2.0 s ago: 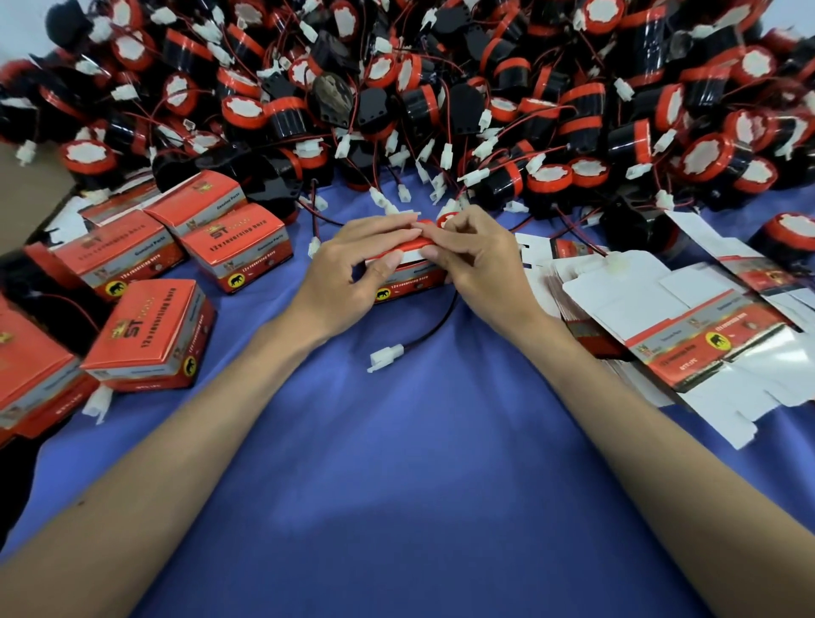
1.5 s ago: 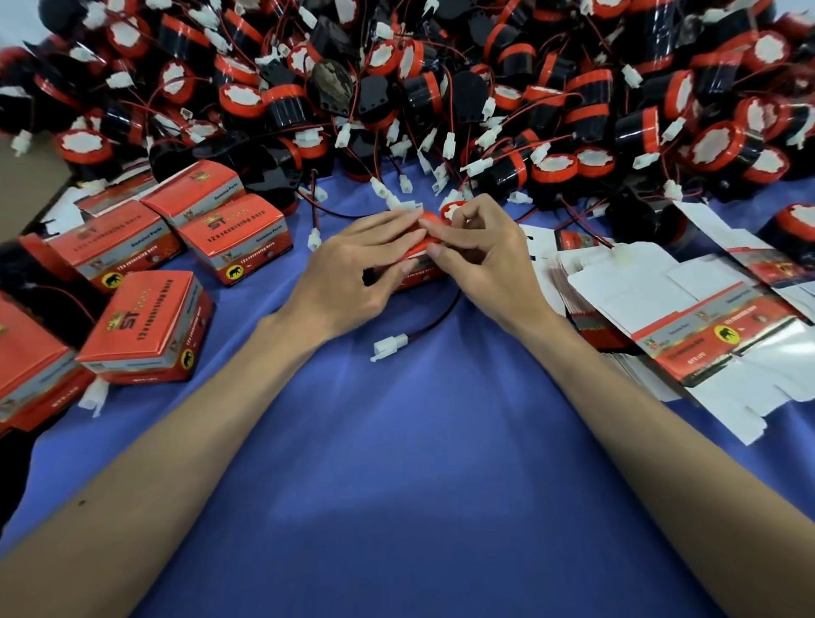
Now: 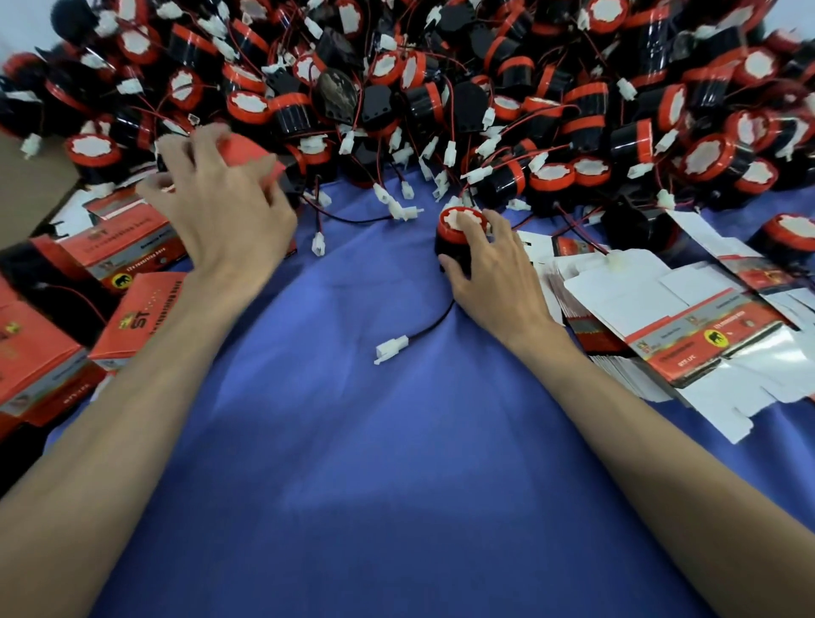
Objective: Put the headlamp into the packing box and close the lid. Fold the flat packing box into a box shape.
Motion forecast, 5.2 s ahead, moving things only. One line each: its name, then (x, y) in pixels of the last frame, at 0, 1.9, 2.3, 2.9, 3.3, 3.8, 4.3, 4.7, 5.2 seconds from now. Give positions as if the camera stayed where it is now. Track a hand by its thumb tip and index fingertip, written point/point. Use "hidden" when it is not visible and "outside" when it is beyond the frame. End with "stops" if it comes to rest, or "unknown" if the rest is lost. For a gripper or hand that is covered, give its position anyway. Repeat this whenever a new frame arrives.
red cardboard packing box: (244, 159) (218, 192) stops
red and white foldable packing box: (694, 334) hidden hidden (566, 167) (472, 251) (463, 258) (447, 263) (464, 260) (430, 257)
black and red headlamp with wire: (460, 236) (430, 251) (430, 254) (441, 252) hidden hidden hidden hidden hidden
right hand: (447, 253)/(462, 213) (415, 274)/(437, 238) (415, 270)/(435, 238) (506, 239)/(493, 248) (500, 244)/(461, 257) (443, 290)/(431, 273) (447, 292)/(464, 228) (450, 307)/(443, 290) (455, 328)/(464, 216)

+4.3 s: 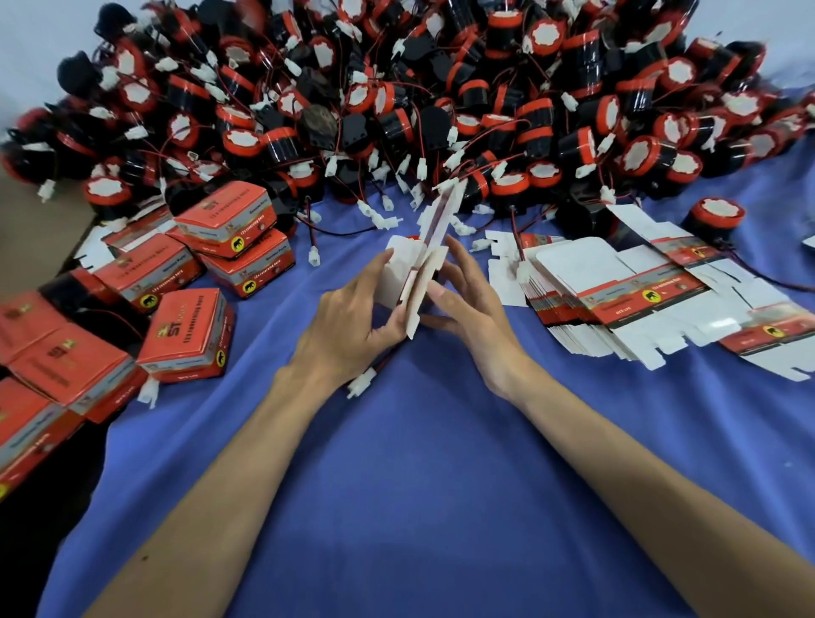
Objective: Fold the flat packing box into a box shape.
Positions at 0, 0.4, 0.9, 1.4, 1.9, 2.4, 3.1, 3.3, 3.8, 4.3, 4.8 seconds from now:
red and white foldable packing box: (422, 261) (436, 258) (407, 257) (396, 261) (404, 279) (416, 269) (391, 275) (399, 276) (404, 280) (386, 278) (401, 278)
left hand: (412, 296)/(394, 243) (411, 315)/(400, 249) (369, 280)/(363, 223) (348, 283)/(364, 221) (363, 277)/(384, 234) (419, 312)/(397, 246) (386, 283)/(358, 227) (396, 281)/(362, 229) (399, 277)/(387, 244) (371, 275)/(370, 245) (392, 288)/(388, 246)
right hand: (423, 284)/(433, 232) (428, 297)/(422, 284) (433, 313)/(431, 223) (441, 309)/(437, 214) (414, 301)/(435, 245) (445, 281)/(448, 221) (410, 326)/(427, 236) (411, 309)/(424, 239) (415, 293)/(431, 241) (404, 313)/(416, 233) (424, 277)/(424, 234)

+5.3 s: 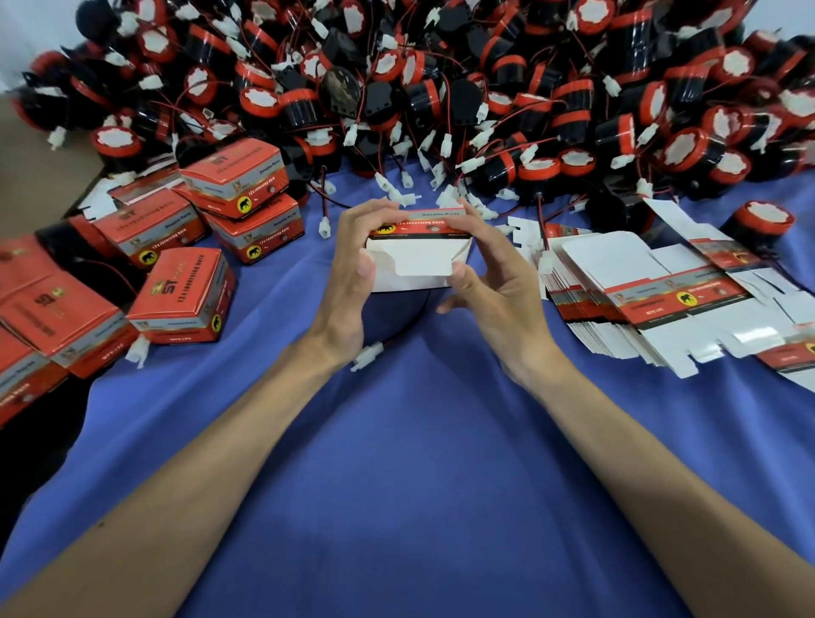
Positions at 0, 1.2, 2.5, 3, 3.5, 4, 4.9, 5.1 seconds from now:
red and white foldable packing box: (418, 250) (420, 254) (423, 253) (422, 253) (432, 255) (430, 254) (421, 219) (444, 231)
left hand: (375, 236)/(407, 219) (394, 258)/(403, 216) (421, 262)/(405, 215) (414, 251)/(410, 215) (419, 252)/(414, 215) (410, 258)/(417, 216) (424, 253)/(386, 196) (438, 283)/(402, 205)
right hand: (440, 259)/(450, 213) (450, 265)/(448, 218) (433, 262)/(449, 216) (437, 261)/(451, 214) (447, 254)/(456, 222) (459, 256)/(469, 214) (439, 260)/(451, 241) (435, 269)/(467, 212)

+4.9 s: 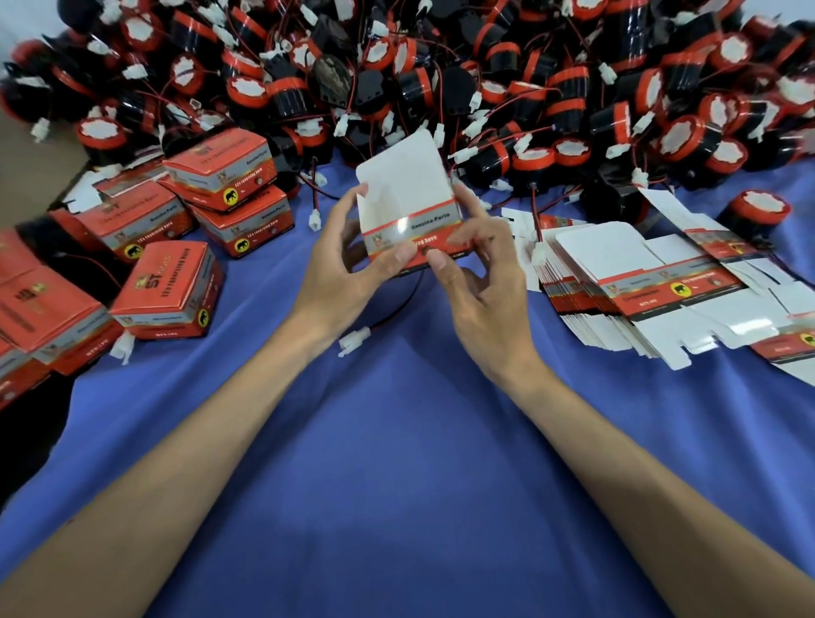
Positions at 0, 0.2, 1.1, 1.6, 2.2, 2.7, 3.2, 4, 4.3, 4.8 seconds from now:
red and white foldable packing box: (410, 210) (433, 222) (421, 252) (427, 258) (416, 262) (413, 253) (409, 258) (415, 260) (422, 259) (432, 264)
left hand: (414, 245)/(375, 186) (429, 276)/(390, 195) (405, 266)/(407, 232) (414, 253)/(404, 226) (387, 251)/(400, 223) (406, 247)/(400, 224) (410, 243)/(403, 225) (399, 250)/(409, 232) (400, 266)/(414, 223) (424, 265)/(412, 235)
right hand: (428, 252)/(441, 232) (425, 261)/(458, 203) (443, 268)/(441, 227) (453, 238)/(442, 221) (434, 266)/(445, 226) (434, 247)/(439, 236) (435, 247)/(433, 227) (437, 255)/(446, 221) (440, 268)/(451, 222) (440, 255)/(452, 227)

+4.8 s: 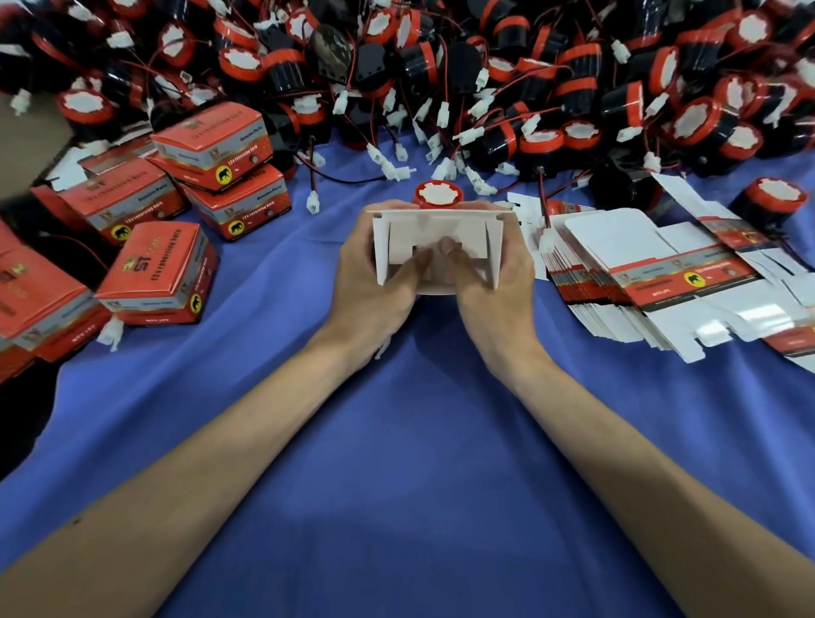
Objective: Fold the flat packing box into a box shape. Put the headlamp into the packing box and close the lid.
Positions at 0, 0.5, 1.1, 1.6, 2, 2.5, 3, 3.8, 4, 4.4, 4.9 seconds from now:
red and white foldable packing box: (437, 250) (421, 225) (404, 226) (424, 262) (455, 191) (434, 219) (424, 233) (423, 217) (419, 215) (364, 226) (382, 218)
black and red headlamp with wire: (438, 195) (438, 195) (438, 195) (438, 195) (438, 195) hidden hidden hidden hidden (435, 210) (476, 269)
left hand: (427, 251)/(415, 218) (408, 253)/(433, 234) (396, 236)/(376, 178) (410, 240)/(389, 160) (358, 181)/(402, 227) (416, 233)/(419, 207) (426, 235)/(389, 184) (424, 241)/(403, 215) (399, 225)/(386, 203) (317, 211)/(321, 203) (352, 223)/(300, 181)
right hand: (445, 240)/(458, 211) (431, 249)/(444, 218) (414, 256)/(457, 178) (435, 239)/(452, 184) (432, 243)/(515, 189) (427, 245)/(449, 202) (422, 248)/(438, 208) (444, 294)/(420, 258) (413, 300)/(404, 260) (443, 215)/(442, 161) (472, 305)/(427, 236)

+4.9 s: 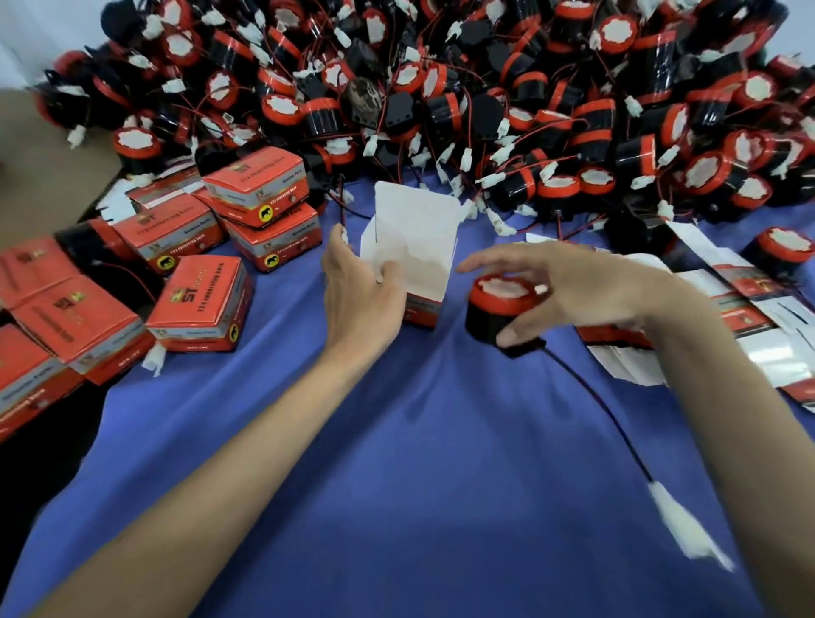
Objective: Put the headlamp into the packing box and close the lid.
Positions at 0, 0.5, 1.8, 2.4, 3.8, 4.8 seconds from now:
red and white foldable packing box: (413, 259) (416, 247) (416, 247) (416, 247) (419, 270) (413, 232)
black and red headlamp with wire: (503, 312) (460, 307) (465, 340) (475, 330) (406, 217) (412, 234)
left hand: (382, 261)/(334, 220) (474, 328)/(464, 258) (499, 372)/(486, 311) (498, 362)/(484, 286) (416, 259)/(391, 207) (414, 273)/(382, 219)
right hand: (497, 345)/(456, 279) (456, 353)/(454, 262) (476, 279)/(513, 235) (493, 271)/(490, 275) (401, 248)/(367, 178) (404, 251)/(383, 202)

